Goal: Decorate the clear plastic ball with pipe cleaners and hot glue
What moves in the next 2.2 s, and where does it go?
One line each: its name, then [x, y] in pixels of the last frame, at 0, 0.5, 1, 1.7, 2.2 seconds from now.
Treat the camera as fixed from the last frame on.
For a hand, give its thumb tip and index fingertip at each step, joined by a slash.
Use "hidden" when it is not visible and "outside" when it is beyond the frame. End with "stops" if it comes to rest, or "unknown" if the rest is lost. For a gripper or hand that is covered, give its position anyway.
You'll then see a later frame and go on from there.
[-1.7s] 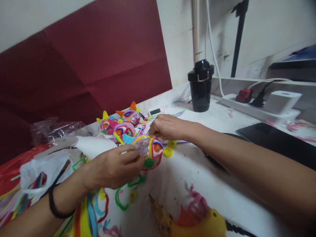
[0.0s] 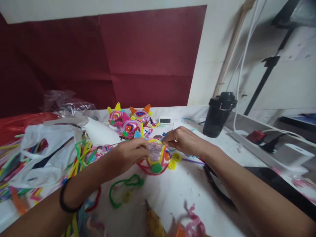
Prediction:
left hand: [144, 154]/[149, 160] [147, 153]/[151, 160] [151, 155]/[153, 162] [153, 159]/[156, 162] [146, 153]/[151, 163]

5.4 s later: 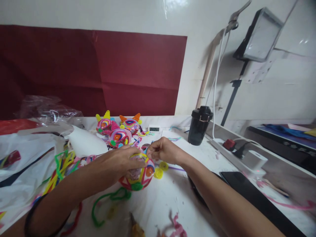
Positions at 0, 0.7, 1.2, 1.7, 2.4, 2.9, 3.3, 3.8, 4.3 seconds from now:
clear plastic ball decorated with pipe cleaners and blue horns: [138, 170] [138, 171] [138, 172] [138, 173] [136, 174] [136, 174] [135, 174] [136, 176] [136, 179]
right hand: [152, 156]/[148, 159] [148, 159]/[157, 149] [149, 160]/[148, 151] [149, 162]/[148, 149] [147, 163]/[143, 147] [146, 164]/[142, 149] [144, 164]/[141, 150] [144, 165]/[141, 154] [144, 168]/[139, 151]

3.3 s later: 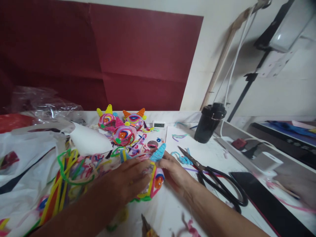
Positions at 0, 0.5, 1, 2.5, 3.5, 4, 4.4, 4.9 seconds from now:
clear plastic ball decorated with pipe cleaners and blue horns: [148, 179] [149, 181] [149, 184] [166, 189] [163, 189] [151, 178] [152, 180] [151, 183]
left hand: [139, 182]/[153, 180] [136, 187]/[151, 183] [137, 195]/[150, 188] [151, 189]/[161, 173] [158, 201]/[148, 162] [149, 189]/[143, 168] [149, 190]/[143, 168] [147, 191]/[142, 167]
right hand: [156, 168]/[152, 152] [156, 169]/[152, 155] [157, 172]/[149, 152] [180, 178]/[172, 162] [177, 178]/[174, 167] [164, 167]/[160, 157] [164, 168]/[160, 160] [164, 171]/[159, 159]

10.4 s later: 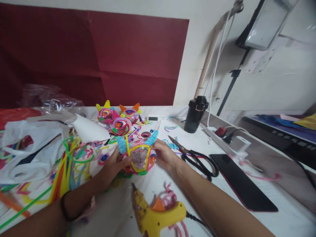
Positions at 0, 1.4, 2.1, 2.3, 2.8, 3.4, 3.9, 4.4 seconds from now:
left hand: [134, 155]/[132, 152] [135, 157]/[132, 144] [135, 163]/[140, 144] [136, 164]/[144, 146] [133, 163]/[145, 150] [131, 158]/[150, 151] stops

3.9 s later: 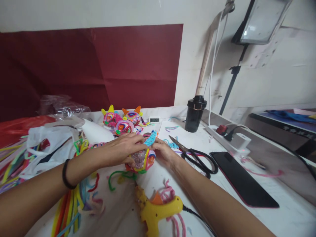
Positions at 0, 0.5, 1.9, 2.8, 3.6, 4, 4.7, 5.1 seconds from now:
yellow hot glue gun: [155, 211] [155, 211] [155, 211] [152, 218] [191, 174] [186, 183] [177, 190] [177, 190]
tangled pink pipe cleaners: [167, 193] [167, 193] [167, 193] [167, 193] [167, 193] [167, 193] [158, 192] [159, 171]
bent green pipe cleaner: [120, 174] [120, 174] [120, 174] [120, 174] [120, 174] [120, 174] [139, 176] [134, 172]
left hand: [131, 157]/[148, 150] [134, 157]/[148, 150] [133, 157]/[145, 150] [131, 156]/[142, 148] stops
right hand: [150, 150]/[147, 141] [150, 150]/[147, 142] [156, 141]/[155, 138] [163, 222]/[149, 205] [199, 190]/[188, 175] [202, 190]/[188, 178] [158, 179]/[154, 174] [166, 177]/[158, 174]

